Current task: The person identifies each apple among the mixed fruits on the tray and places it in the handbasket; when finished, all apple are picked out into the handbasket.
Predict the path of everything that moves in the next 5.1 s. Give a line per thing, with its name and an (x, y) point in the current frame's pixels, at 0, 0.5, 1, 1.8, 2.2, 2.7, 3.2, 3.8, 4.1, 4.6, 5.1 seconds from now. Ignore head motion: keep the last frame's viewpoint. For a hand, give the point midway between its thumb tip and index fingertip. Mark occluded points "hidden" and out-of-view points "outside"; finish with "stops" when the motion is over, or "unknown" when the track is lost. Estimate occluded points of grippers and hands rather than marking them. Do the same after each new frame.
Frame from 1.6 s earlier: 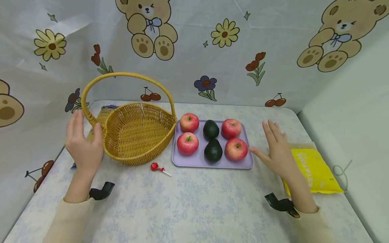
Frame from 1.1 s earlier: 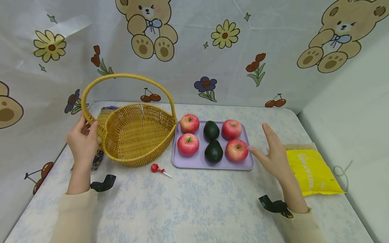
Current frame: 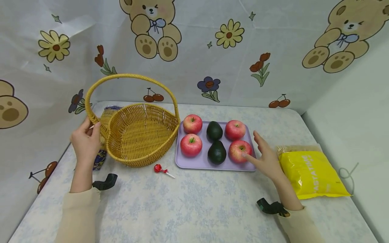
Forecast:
red apple: (240, 152) (240, 152) (240, 152) (239, 151) (241, 146) (221, 134) (180, 126) (142, 122) (136, 122) (131, 124) (131, 129)
right hand: (251, 143) (248, 146) (245, 149) (243, 148) (246, 142) (224, 130) (182, 124) (144, 120) (138, 121) (132, 123) (135, 126)

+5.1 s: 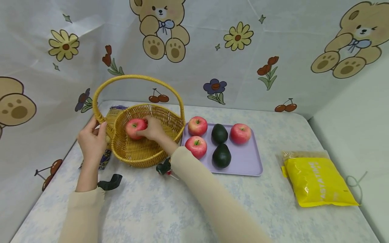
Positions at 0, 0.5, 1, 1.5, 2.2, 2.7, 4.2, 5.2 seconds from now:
right hand: (140, 126) (141, 125) (142, 123) (142, 122) (207, 132) (250, 123) (249, 130) (246, 132)

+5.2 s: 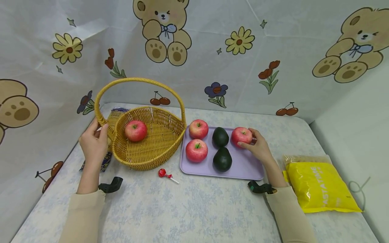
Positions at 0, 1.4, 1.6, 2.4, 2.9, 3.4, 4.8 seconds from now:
red apple: (241, 137) (226, 133) (211, 133) (158, 127) (155, 125) stops
right hand: (247, 136) (230, 131) (215, 132) (161, 126) (158, 123) (159, 125) (156, 125)

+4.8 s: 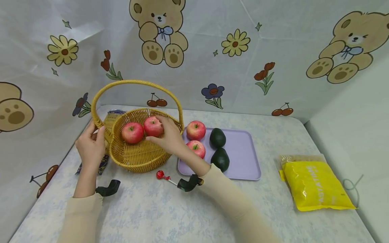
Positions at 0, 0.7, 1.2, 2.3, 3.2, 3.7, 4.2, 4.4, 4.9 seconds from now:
red apple: (196, 150) (196, 150) (196, 150) (196, 150) (196, 150) (194, 151) (195, 150) (195, 149) (198, 141)
right hand: (153, 126) (193, 137) (208, 137) (202, 143) (198, 149) (197, 151) (198, 151) (198, 149) (201, 140)

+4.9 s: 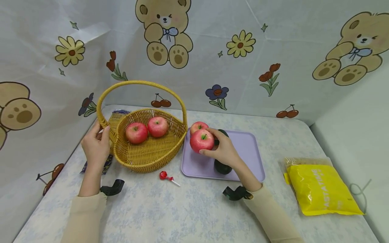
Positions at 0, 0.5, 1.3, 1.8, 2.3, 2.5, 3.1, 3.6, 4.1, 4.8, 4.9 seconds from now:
red apple: (202, 142) (195, 136) (155, 139) (140, 145) (138, 150) stops
right hand: (205, 141) (196, 135) (157, 136) (140, 145) (138, 148) (138, 149) (139, 150) (139, 147) (157, 140) (200, 121) (200, 122)

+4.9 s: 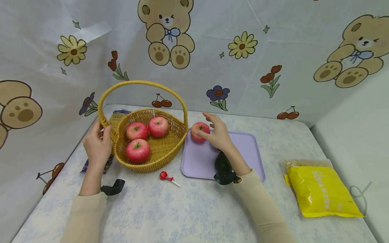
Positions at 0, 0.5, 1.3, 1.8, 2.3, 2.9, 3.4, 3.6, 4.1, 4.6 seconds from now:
right hand: (201, 122) (204, 126) (203, 128) (201, 128) (201, 130) (201, 130) (201, 128) (203, 127) (205, 125) (195, 128)

